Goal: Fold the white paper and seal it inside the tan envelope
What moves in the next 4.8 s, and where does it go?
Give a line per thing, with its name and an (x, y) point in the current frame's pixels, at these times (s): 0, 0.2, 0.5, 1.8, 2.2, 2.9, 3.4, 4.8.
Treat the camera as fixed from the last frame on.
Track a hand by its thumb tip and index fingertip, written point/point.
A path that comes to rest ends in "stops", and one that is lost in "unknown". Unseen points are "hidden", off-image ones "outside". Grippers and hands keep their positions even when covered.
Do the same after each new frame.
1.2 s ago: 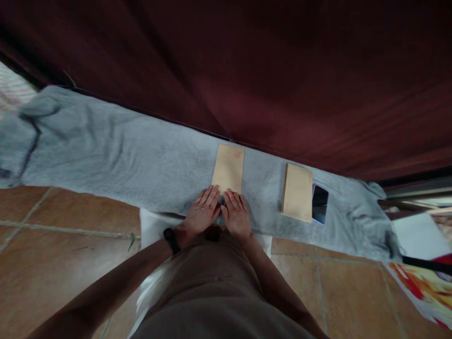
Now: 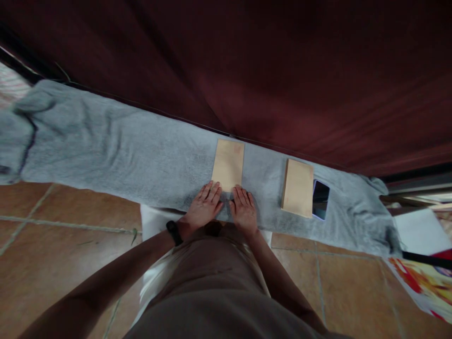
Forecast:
tan envelope: (228, 166) (228, 166) (228, 166) (228, 166) (228, 166) (228, 166) (228, 166) (244, 156)
left hand: (221, 203)/(222, 190) (221, 202)/(222, 190) (218, 187)/(219, 177) (237, 165)/(240, 155) (238, 167)/(244, 159) (233, 182)/(241, 173) (233, 189)/(240, 175) (235, 184)/(232, 178)
right hand: (231, 202)/(232, 190) (233, 202)/(234, 189) (232, 201)/(233, 189) (222, 200)/(223, 186) (221, 200)/(224, 186) (221, 200)/(224, 188) (225, 204)/(226, 192) (248, 185)/(243, 183)

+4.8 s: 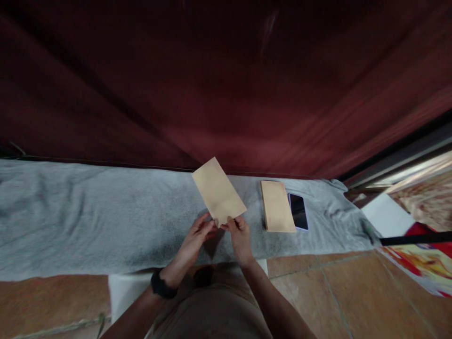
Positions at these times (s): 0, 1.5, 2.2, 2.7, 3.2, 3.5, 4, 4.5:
tan envelope: (218, 191) (229, 205) (229, 202) (228, 203) (227, 202) (227, 205) (247, 197) (277, 201)
left hand: (215, 221)/(213, 215) (217, 228)/(222, 217) (234, 248)/(237, 226) (233, 246)/(234, 227) (225, 231)/(225, 217) (219, 220)/(216, 210) (249, 220)/(247, 209) (275, 217)/(274, 206)
right hand: (228, 218)/(224, 217) (242, 227)/(240, 222) (242, 227)/(245, 219) (228, 221)/(228, 208) (241, 217)/(240, 209) (243, 223)/(241, 219) (269, 218)/(266, 214) (299, 225)/(294, 218)

